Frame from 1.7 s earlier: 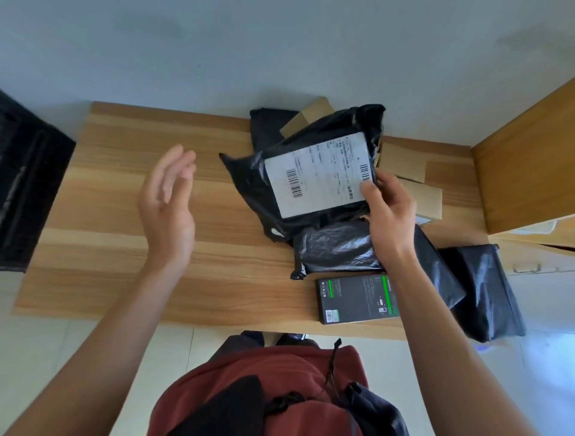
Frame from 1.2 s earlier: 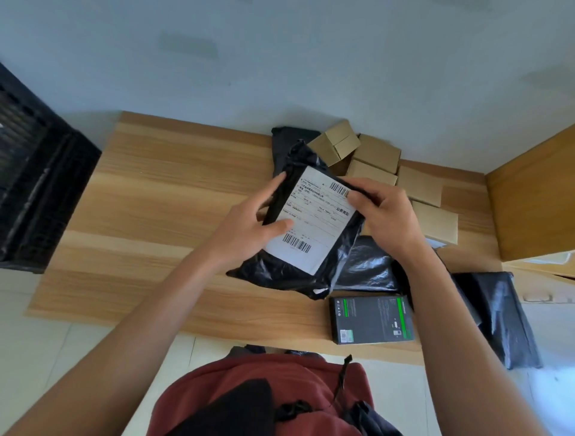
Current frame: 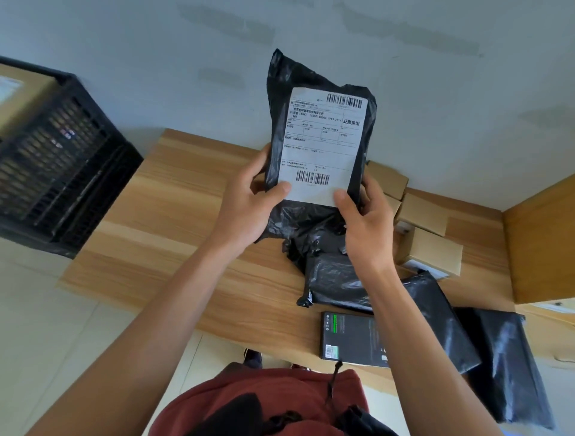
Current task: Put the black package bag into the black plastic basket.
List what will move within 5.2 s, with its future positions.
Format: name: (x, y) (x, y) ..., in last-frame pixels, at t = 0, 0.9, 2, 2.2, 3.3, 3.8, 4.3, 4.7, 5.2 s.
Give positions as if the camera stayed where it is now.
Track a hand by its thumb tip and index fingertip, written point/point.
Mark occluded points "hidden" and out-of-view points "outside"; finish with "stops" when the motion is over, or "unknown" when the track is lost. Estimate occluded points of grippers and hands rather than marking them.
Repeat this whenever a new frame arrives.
black package bag with white label: (319, 148) (191, 183) outside outside outside outside outside outside outside
left hand: (286, 188)/(282, 149) (150, 251)/(130, 209) outside outside outside outside outside outside outside
right hand: (340, 194)/(345, 170) (212, 228)/(209, 200) outside outside outside outside outside outside outside

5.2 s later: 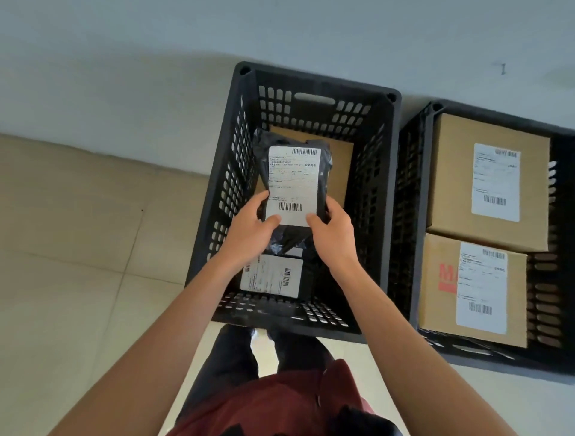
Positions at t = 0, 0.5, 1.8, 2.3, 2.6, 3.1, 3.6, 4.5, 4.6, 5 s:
black package bag with white label: (292, 187) (287, 168) (280, 157) (274, 153) (274, 153) (274, 153) (274, 153) hidden hidden hidden
left hand: (276, 215)/(270, 189) (266, 177)/(269, 157) (268, 176)/(267, 155) (266, 185)/(270, 154) (331, 205)/(351, 170) outside outside outside outside outside
right hand: (312, 214)/(309, 196) (302, 192)/(297, 167) (298, 183)/(303, 166) (337, 194)/(343, 177) (395, 247)/(422, 219) outside outside outside outside outside

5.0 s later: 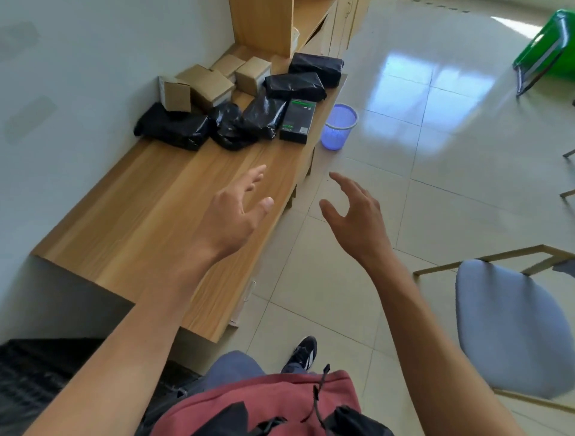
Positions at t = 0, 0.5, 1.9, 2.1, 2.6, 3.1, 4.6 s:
black package bag with white label: (263, 115) (263, 115) (260, 122) (259, 126) (258, 123) (236, 104) (196, 103)
left hand: (269, 198)/(262, 164) (260, 147)/(252, 128) (258, 122)/(248, 126) (259, 126)/(253, 134) (260, 121)/(252, 126) (240, 102)/(232, 107) (194, 101)/(180, 85)
right hand: (324, 202)/(331, 174) (310, 153)/(312, 132) (288, 115)/(269, 111) (286, 116)/(267, 113) (281, 113)/(271, 113) (262, 89)/(254, 87) (221, 45)/(211, 31)

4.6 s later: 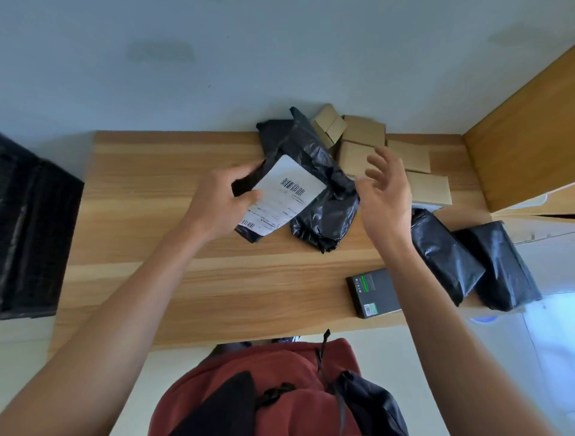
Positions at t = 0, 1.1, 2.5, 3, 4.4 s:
black package bag with white label: (289, 180) (246, 138) (182, 191) outside outside
left hand: (258, 194)/(267, 164) (201, 156)/(174, 115) (163, 232)/(125, 178) outside outside
right hand: (363, 175)/(376, 147) (261, 181)/(275, 171) (232, 221)/(210, 200) outside outside

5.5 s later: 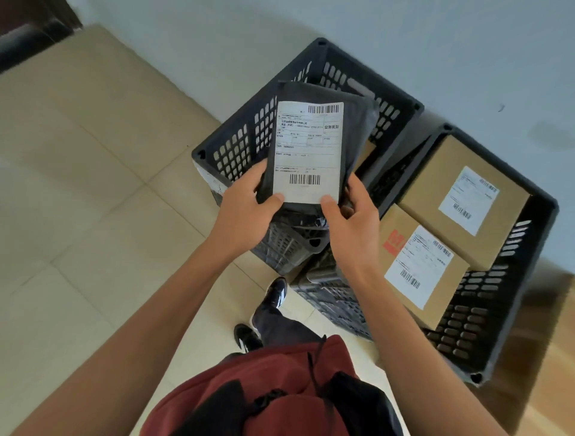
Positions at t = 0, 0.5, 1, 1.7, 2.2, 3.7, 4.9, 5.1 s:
black package bag with white label: (314, 151) (345, 126) (350, 120) (352, 126) (351, 128) (384, 151) hidden hidden
left hand: (278, 194)/(281, 159) (308, 163)/(312, 135) (319, 145)/(328, 125) (321, 148)/(331, 128) (322, 149)/(338, 137) (477, 296)/(511, 293) outside outside
right hand: (330, 197)/(338, 168) (346, 167)/(358, 146) (338, 160)/(357, 145) (343, 167)/(361, 148) (340, 167)/(363, 158) (486, 359)/(526, 365) outside outside

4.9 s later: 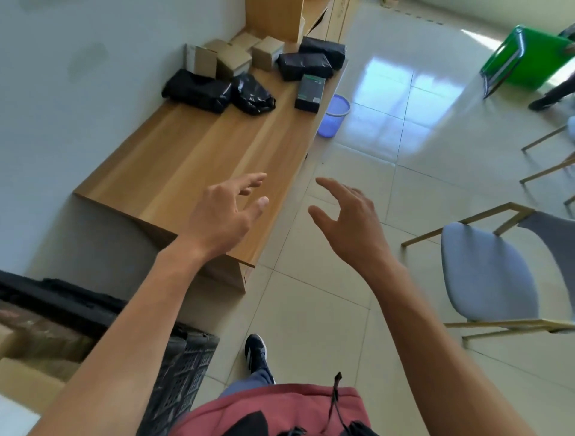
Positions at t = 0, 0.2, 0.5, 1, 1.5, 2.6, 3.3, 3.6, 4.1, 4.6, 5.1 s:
black package bag: (305, 66) (305, 66) (305, 66) (305, 66) (305, 66) (305, 66) (300, 66) (299, 67) (303, 57) (310, 38) (308, 26)
left hand: (266, 196)/(264, 170) (273, 165)/(272, 142) (283, 137)/(283, 119) (328, 84)/(326, 72) (327, 60)/(324, 53) (316, 39)/(309, 37) (316, 58)/(308, 61) (314, 58)/(305, 61) (319, 48)/(308, 51) (323, 44)/(312, 35) (325, 32)/(316, 19)
right hand: (313, 207)/(319, 178) (315, 182)/(322, 155) (319, 152)/(324, 130) (357, 94)/(358, 80) (352, 66)/(351, 55) (339, 40)/(333, 34) (315, 56)/(307, 51) (313, 58)/(308, 53) (317, 52)/(315, 55) (327, 30)/(322, 26) (328, 21)/(323, 20)

